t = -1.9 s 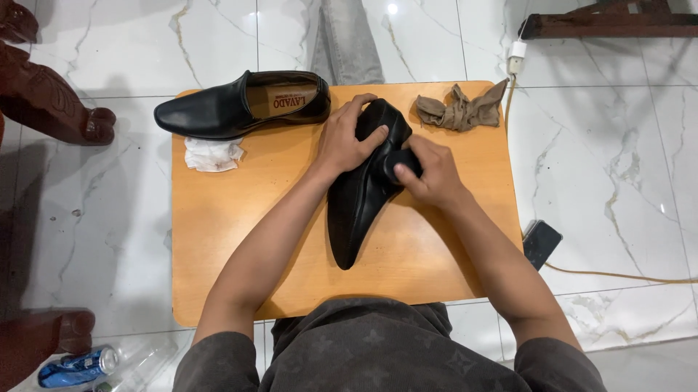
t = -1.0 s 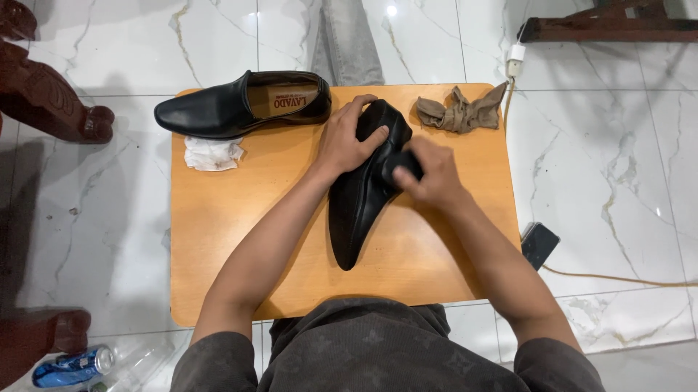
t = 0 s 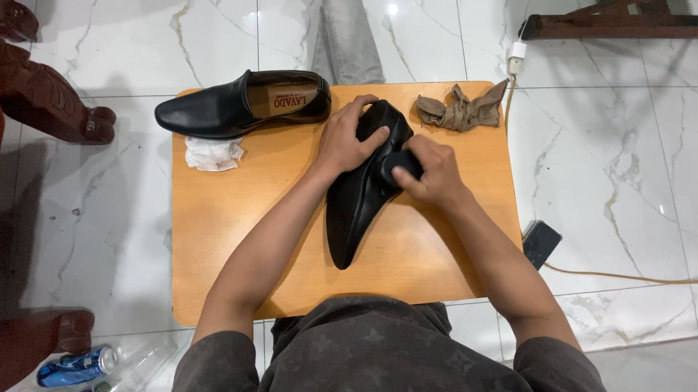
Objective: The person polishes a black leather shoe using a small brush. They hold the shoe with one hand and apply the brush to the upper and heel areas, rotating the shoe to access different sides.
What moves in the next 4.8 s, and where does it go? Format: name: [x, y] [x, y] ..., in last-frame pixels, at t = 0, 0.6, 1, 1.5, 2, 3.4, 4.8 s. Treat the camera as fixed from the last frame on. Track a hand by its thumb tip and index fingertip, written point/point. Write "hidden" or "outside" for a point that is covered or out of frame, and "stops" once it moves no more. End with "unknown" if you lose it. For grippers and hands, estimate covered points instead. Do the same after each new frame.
small black shoe brush: [400, 167] [391, 190] [390, 191] [387, 185] [400, 166] [394, 177] [406, 165]
right hand: [393, 172]/[403, 150] [378, 198]/[387, 172] [380, 199]/[389, 171] [378, 192]/[389, 167] [392, 171]/[403, 149] [383, 181]/[394, 159] [397, 168]/[410, 150]

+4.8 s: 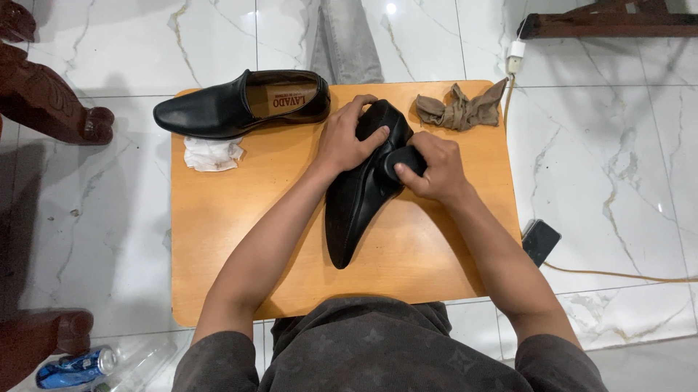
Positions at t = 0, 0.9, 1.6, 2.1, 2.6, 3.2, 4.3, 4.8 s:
small black shoe brush: [405, 164] [391, 184] [396, 162] [385, 176] [382, 183] [367, 181] [379, 186] [398, 154]
right hand: [396, 167]/[409, 150] [379, 191]/[391, 167] [383, 170]/[397, 139] [359, 197]/[372, 147] [355, 206]/[367, 167] [340, 197]/[349, 166] [358, 204]/[362, 169] [388, 159]/[378, 138]

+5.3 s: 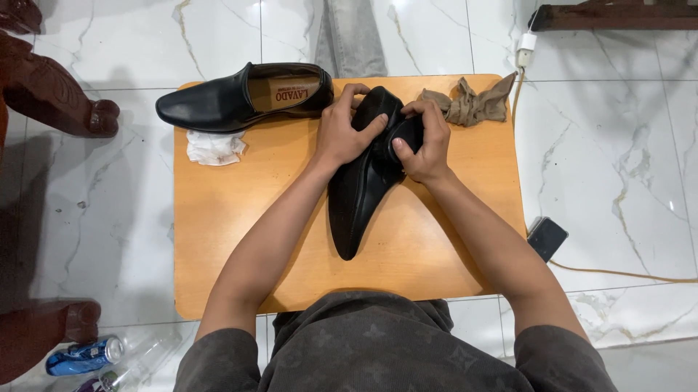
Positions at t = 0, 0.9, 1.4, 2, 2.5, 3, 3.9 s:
black leather loafer: [363, 174] [364, 173] [363, 173] [356, 176] [361, 174] [359, 174] [349, 186]
small black shoe brush: [407, 137] [405, 141] [402, 154] [397, 156] [414, 140] [398, 160] [405, 150]
left hand: [385, 117]/[369, 93] [385, 117]/[368, 93] [385, 119]/[367, 93] [386, 125]/[374, 95] [385, 121]/[374, 93] [387, 122]/[373, 95] [387, 140]/[390, 98]
right hand: [391, 140]/[403, 111] [399, 140]/[400, 123] [399, 148]/[399, 140] [386, 164]/[405, 145] [407, 137]/[421, 138] [386, 162]/[405, 150] [395, 153]/[413, 141]

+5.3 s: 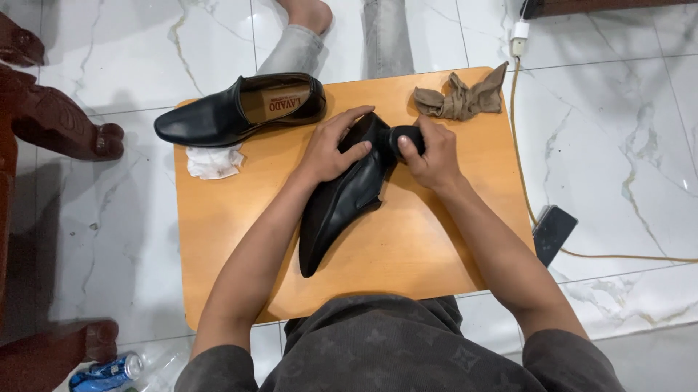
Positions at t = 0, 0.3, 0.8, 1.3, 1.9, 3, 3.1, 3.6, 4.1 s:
small black shoe brush: [407, 142] [409, 135] [392, 158] [399, 143] [399, 138] [401, 131] [400, 129] [409, 130] [409, 131]
left hand: [373, 144]/[373, 106] [373, 143]/[372, 105] [371, 145]/[375, 106] [371, 145]/[374, 105] [371, 146]/[374, 107] [368, 148]/[371, 112] [368, 149]/[371, 111] [365, 144]/[375, 104] [358, 140]/[373, 104]
right hand: [398, 141]/[412, 138] [404, 134]/[417, 134] [382, 163]/[397, 148] [386, 152]/[409, 133] [388, 147]/[408, 121] [408, 125]/[399, 113] [405, 124]/[399, 113] [420, 125]/[406, 110] [426, 121]/[403, 109]

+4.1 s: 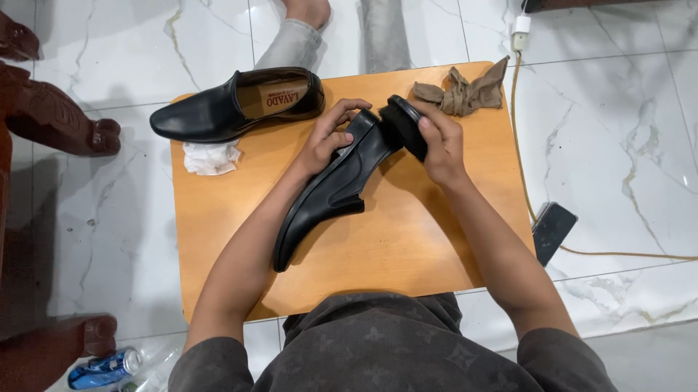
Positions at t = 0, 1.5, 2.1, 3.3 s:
small black shoe brush: [407, 126] [390, 128] [388, 131] [398, 122]
left hand: [356, 135]/[371, 99] [341, 145]/[360, 110] [349, 147]/[365, 113] [338, 144]/[360, 105]
right hand: [423, 116]/[401, 103] [403, 120]/[384, 103] [403, 121]/[383, 110] [417, 125]/[395, 104]

